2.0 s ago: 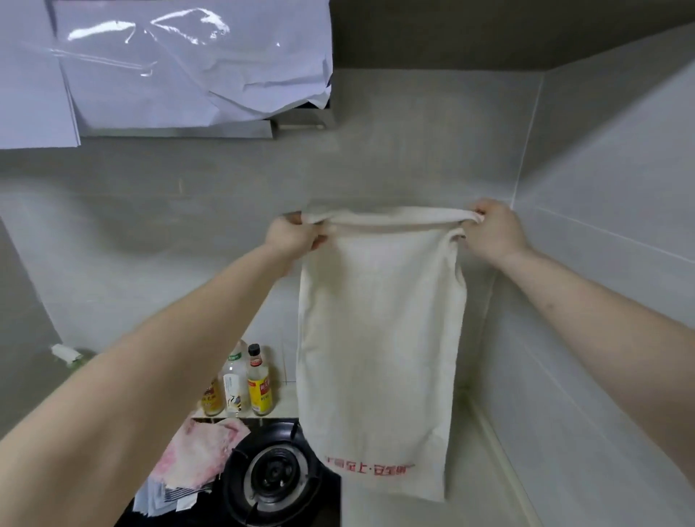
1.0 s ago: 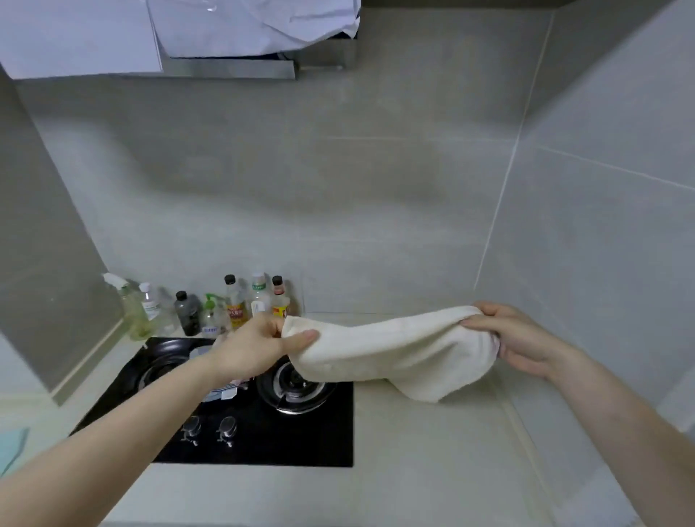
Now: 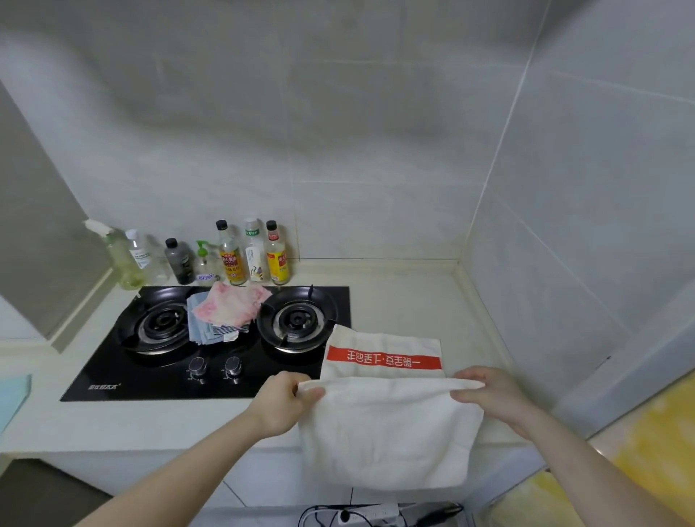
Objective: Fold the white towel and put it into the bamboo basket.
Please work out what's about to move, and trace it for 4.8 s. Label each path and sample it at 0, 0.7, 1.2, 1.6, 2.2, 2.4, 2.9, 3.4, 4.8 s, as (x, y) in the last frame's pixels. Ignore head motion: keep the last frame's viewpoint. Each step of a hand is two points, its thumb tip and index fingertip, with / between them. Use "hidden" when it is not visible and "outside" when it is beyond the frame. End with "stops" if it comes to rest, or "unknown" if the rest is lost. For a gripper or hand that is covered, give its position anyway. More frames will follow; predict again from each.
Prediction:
white towel with red lettering: (389, 418) (392, 382) (387, 371) (387, 370) (386, 368) (388, 368) (388, 371) (391, 359) (394, 361)
left hand: (320, 391)/(301, 408) (334, 321)/(329, 333) (338, 317)/(335, 324) (338, 318)/(335, 322) (333, 320)/(338, 311) (344, 329)/(354, 314) (343, 333)/(348, 325) (355, 307)/(349, 311) (338, 391)/(347, 381)
right hand: (453, 395)/(453, 381) (435, 339)/(436, 336) (432, 335)/(433, 333) (430, 335)/(430, 334) (425, 337)/(424, 337) (426, 334)/(425, 333) (423, 339)/(425, 336) (431, 323)/(432, 318) (458, 392)/(451, 387)

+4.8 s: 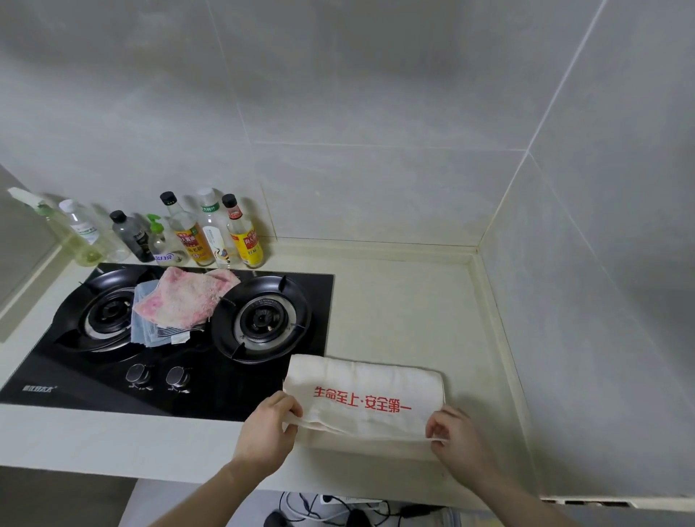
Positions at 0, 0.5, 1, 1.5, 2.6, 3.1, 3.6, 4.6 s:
white towel with red lettering: (364, 398) (364, 411) (363, 410) (374, 422) (353, 430) (351, 432) (361, 430) (370, 425)
left hand: (287, 432)/(298, 423) (303, 455)/(302, 446) (351, 469)/(362, 427) (365, 469)/(378, 427) (314, 444)/(311, 422) (313, 414)/(308, 399) (343, 404)/(324, 397) (336, 411)/(344, 404)
right hand: (442, 448)/(433, 443) (434, 459)/(429, 456) (426, 431)/(457, 420) (441, 442)/(438, 427) (348, 421)/(342, 403) (365, 417)/(370, 396) (384, 404)/(406, 389) (401, 417)/(397, 405)

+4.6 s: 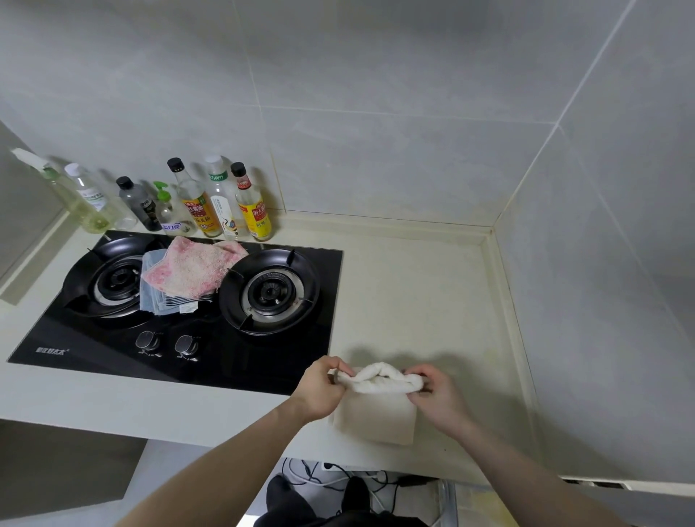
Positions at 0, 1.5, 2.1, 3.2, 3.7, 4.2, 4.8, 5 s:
white towel with red lettering: (377, 400) (373, 418) (235, 467) outside hidden hidden hidden hidden
left hand: (343, 385)/(352, 379) (344, 424)/(332, 427) (183, 498)/(179, 506) unknown
right hand: (408, 394)/(404, 381) (398, 430)/(406, 410) (267, 463)/(278, 441) outside unknown

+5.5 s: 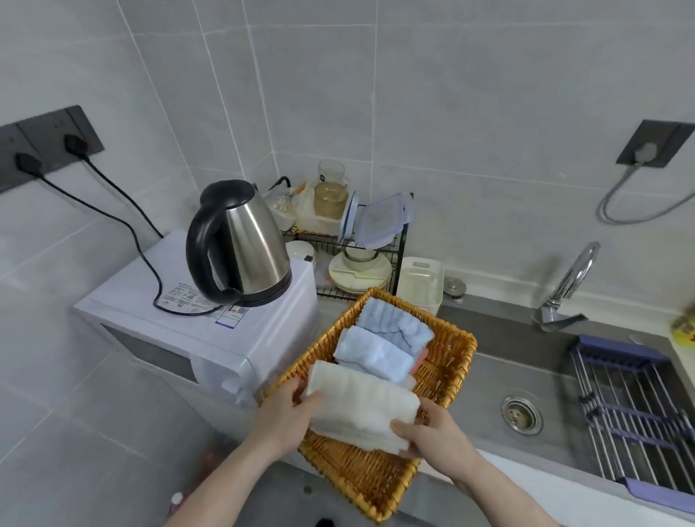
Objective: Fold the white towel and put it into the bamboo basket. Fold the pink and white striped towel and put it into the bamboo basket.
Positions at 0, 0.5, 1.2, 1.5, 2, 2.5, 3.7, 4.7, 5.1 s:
white towel with red lettering: (361, 406) (352, 390) (347, 393) (348, 391) (347, 393) (347, 395) hidden hidden hidden
left hand: (321, 385)/(318, 379) (325, 384)/(327, 379) (321, 399)/(346, 377) (319, 395)/(349, 375) (316, 394)/(345, 376) (328, 385)/(354, 369) unknown
right hand: (393, 426)/(395, 411) (372, 413)/(381, 404) (366, 408)/(397, 380) (358, 416)/(356, 393) (362, 421)/(364, 393) (375, 430)/(386, 397) unknown

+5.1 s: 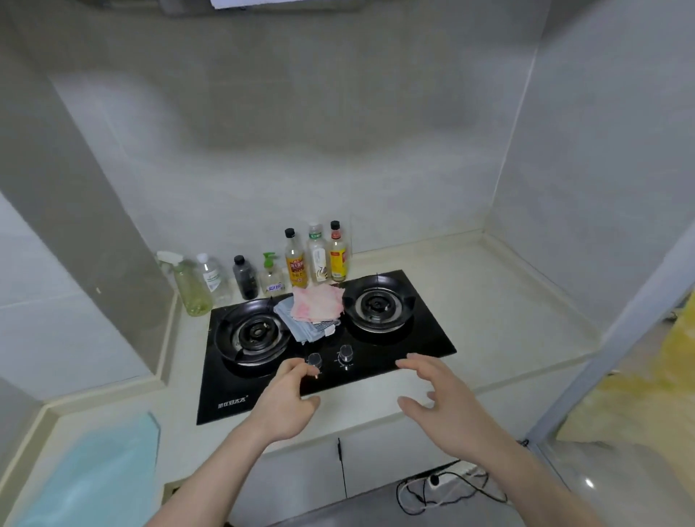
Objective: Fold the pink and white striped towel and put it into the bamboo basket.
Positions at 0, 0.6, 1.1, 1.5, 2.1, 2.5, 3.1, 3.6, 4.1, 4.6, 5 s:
pink and white striped towel: (317, 303) (319, 299) (324, 273) (353, 268) (414, 266) (457, 262) (456, 257) (441, 267) (451, 274) (466, 294) (459, 303)
left hand: (315, 399)/(318, 372) (326, 321)/(318, 311) (316, 248)/(319, 245) (354, 197)/(356, 194) (389, 213)/(382, 221) (480, 258)/(465, 255) (439, 228)/(443, 229) (439, 227)/(417, 232) (473, 205)/(458, 219) (457, 278)/(449, 281) (459, 262)/(453, 269)
right hand: (401, 397)/(395, 362) (402, 316)/(398, 296) (394, 288)/(389, 272) (384, 250)/(380, 238) (441, 207)/(450, 227) (448, 204)/(440, 212) (463, 199)/(456, 208) (478, 197)/(468, 204) (477, 241)/(467, 227) (482, 239)/(497, 239) (473, 264)/(475, 257)

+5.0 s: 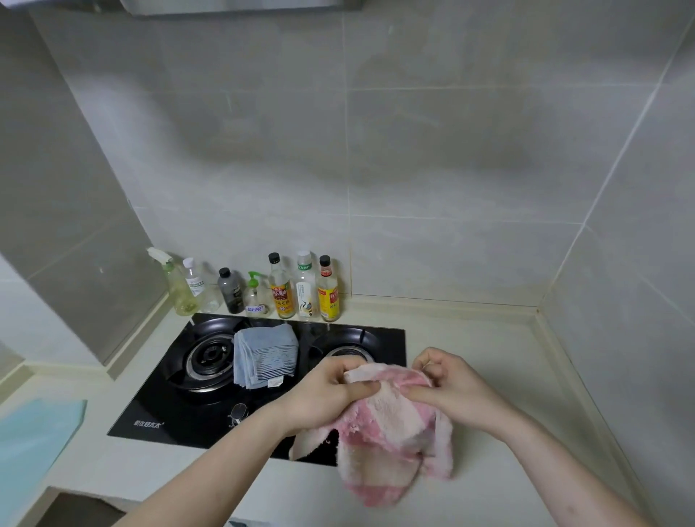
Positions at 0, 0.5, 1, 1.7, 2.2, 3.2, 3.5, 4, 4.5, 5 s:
pink and white striped towel: (388, 429) (360, 438) outside (381, 479) (471, 294) (485, 432) outside (489, 490) (589, 250) (566, 493)
left hand: (378, 382)/(374, 387) (309, 424)/(274, 434) (289, 509)/(256, 520) (325, 367)/(293, 377) (416, 140)/(403, 161) (432, 444)/(389, 455) outside (430, 399)/(395, 416) (540, 84)/(492, 131) (471, 470)/(447, 480)
right hand: (400, 391)/(414, 379) (406, 369)/(436, 399) (408, 516)/(405, 514) (492, 360)/(491, 385) (597, 144)/(587, 159) (598, 427)/(610, 467) outside (607, 409)/(592, 428) outside outside/(690, 494)

